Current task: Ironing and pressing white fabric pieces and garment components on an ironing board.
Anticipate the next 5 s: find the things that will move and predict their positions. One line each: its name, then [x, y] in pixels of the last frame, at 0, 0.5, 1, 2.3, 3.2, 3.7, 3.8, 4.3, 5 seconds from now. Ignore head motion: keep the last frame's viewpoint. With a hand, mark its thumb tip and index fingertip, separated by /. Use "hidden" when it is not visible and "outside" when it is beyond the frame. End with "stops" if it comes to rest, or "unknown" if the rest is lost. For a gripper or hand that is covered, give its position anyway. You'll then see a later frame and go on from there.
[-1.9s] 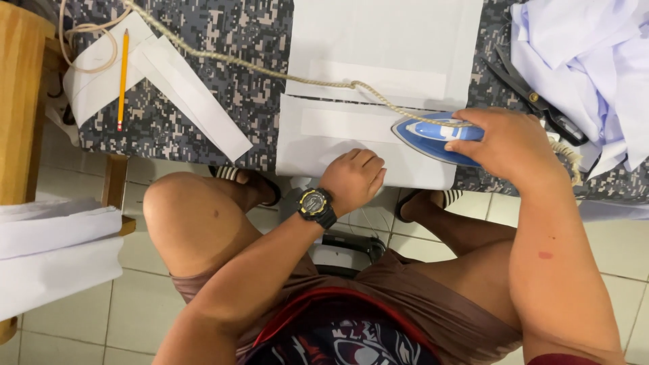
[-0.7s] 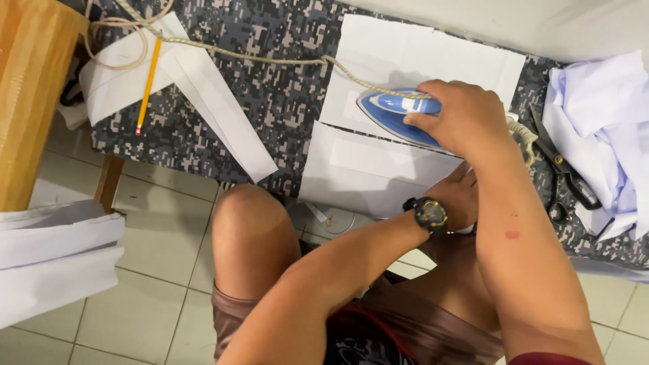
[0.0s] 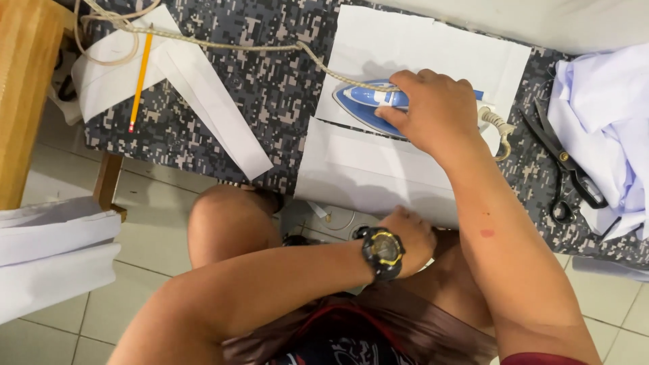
blue and white clothes iron: [398, 107] [392, 107] [392, 106] [384, 106] [402, 112] [422, 115] [427, 116] [459, 124] [479, 129]
left hand: [427, 247]/[423, 241] [325, 147]/[327, 129] [324, 100]/[323, 96] [319, 140]/[321, 126] [322, 139]/[322, 132] [367, 153]/[358, 113] [366, 155]/[356, 115] [364, 153]/[358, 115] [370, 158]/[362, 123]
right hand: [386, 109]/[395, 82] [373, 109]/[391, 84] [376, 106]/[391, 81] [366, 109]/[383, 85] [388, 115]/[402, 88] [410, 119]/[424, 89] [414, 119]/[430, 91] [451, 125]/[467, 98] [473, 131]/[485, 103]

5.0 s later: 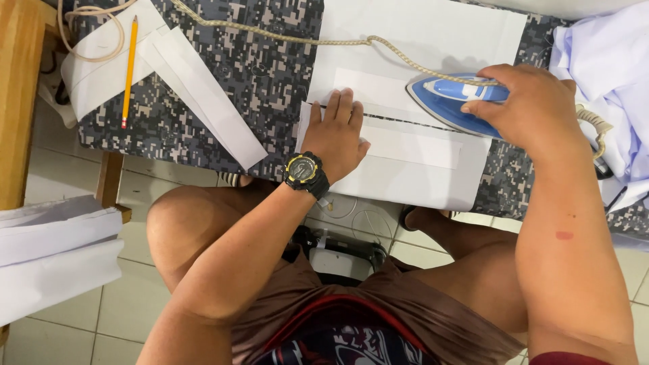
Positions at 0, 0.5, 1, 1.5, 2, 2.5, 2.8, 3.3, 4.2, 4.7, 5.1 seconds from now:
blue and white clothes iron: [476, 102] [476, 100] [472, 94] [449, 93] [411, 88] [378, 86] [367, 82] [355, 78] [350, 77] [357, 78] [368, 81]
left hand: [366, 141]/[357, 105] [365, 145]/[359, 109] [368, 146]/[361, 108] [396, 200]/[386, 166] [393, 210]/[377, 182] [399, 216]/[386, 180] [401, 218]/[388, 179] [401, 218]/[387, 180] [398, 219]/[384, 183] stops
right hand: [469, 105]/[481, 75] [468, 99]/[481, 70] [463, 92]/[479, 63] [437, 94]/[452, 65] [398, 91]/[412, 60] [366, 91]/[382, 57] [356, 86]/[373, 45] [355, 78]/[372, 53] [339, 66]/[374, 49] [352, 82]/[374, 57] [362, 85]/[383, 55]

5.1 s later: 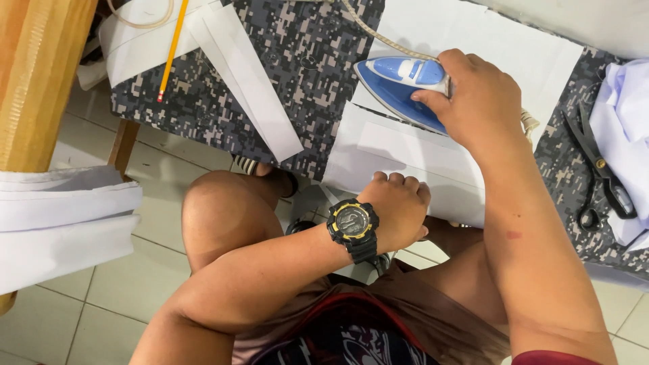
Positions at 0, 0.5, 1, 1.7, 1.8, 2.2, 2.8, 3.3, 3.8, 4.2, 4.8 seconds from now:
blue and white clothes iron: [423, 92] [413, 90] [454, 100] [493, 111] [495, 112] [522, 118] [519, 119] [612, 125] [617, 151] [615, 153] [625, 158]
left hand: [426, 230]/[415, 192] [427, 226]/[417, 188] [431, 212]/[425, 166] [430, 167]/[426, 117] [429, 165]/[426, 118] [429, 162]/[427, 115] [399, 116]/[385, 70] [415, 170]/[424, 143] [414, 161]/[417, 144] [413, 160]/[420, 139] [438, 116]/[439, 101]
right hand: [417, 95]/[443, 68] [406, 91]/[433, 67] [450, 103]/[480, 81] [488, 113]/[519, 92] [490, 113]/[521, 93] [519, 119]/[545, 99] [516, 116]/[540, 100] [616, 122]/outside [627, 145]/outside [626, 146]/outside [631, 150]/outside

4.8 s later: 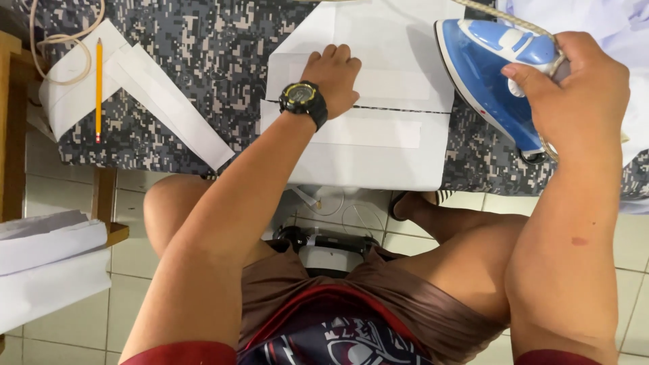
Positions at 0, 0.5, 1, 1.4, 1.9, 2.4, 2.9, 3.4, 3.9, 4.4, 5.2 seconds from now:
blue and white clothes iron: [509, 79] [494, 82] [420, 80] [389, 78] [351, 75] [320, 73] [307, 72] [306, 71] [301, 68] [301, 70] [314, 71]
left hand: [352, 91]/[349, 78] [348, 97]/[344, 78] [264, 59]/[238, 34] [275, 52]/[245, 28] [267, 68]/[236, 38] [269, 85]/[238, 47] [269, 89]/[237, 50] stops
right hand: [509, 69]/[542, 60] [490, 73]/[523, 56] [414, 80]/[434, 56] [381, 80]/[398, 53] [343, 77]/[361, 50] [313, 77]/[332, 50] [301, 73]/[322, 50] [299, 72]/[322, 49] [294, 68]/[317, 43] [294, 69]/[316, 44] [306, 70]/[329, 48]

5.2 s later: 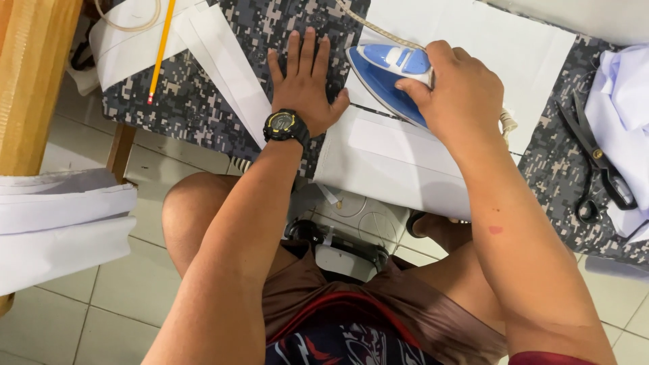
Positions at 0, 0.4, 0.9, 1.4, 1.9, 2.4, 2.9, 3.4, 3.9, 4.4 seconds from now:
blue and white clothes iron: [409, 84] [436, 91] [395, 84] [426, 92] [469, 103] [517, 112] [511, 114] [475, 104] [517, 112] [507, 107]
left hand: [346, 90]/[325, 38] [345, 90]/[325, 38] [344, 94]/[323, 38] [345, 95]/[324, 39] [378, 122]/[376, 67] [403, 148]/[407, 101] [379, 97]/[373, 54] [371, 79]/[359, 38] stops
right hand: [401, 82]/[433, 65] [432, 93]/[461, 72] [387, 83]/[417, 63] [420, 92]/[449, 72] [464, 104]/[494, 84] [516, 112]/[542, 90] [503, 110]/[536, 105] [464, 98]/[510, 93] [510, 98]/[561, 108] [500, 91]/[545, 101]

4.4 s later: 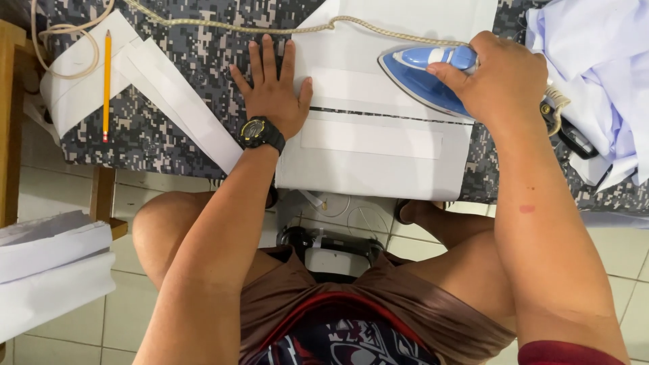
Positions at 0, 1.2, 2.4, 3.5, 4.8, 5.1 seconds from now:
blue and white clothes iron: [444, 80] [461, 89] [355, 85] [388, 85] [466, 85] [468, 80]
left hand: [309, 80]/[289, 42] [311, 81]/[290, 42] [287, 75]/[268, 42] [281, 76]/[266, 43] stops
right hand: [433, 67]/[478, 67] [450, 76]/[497, 79] [330, 82]/[374, 65] [367, 78]/[413, 68] [452, 72]/[505, 76] [454, 60]/[504, 69]

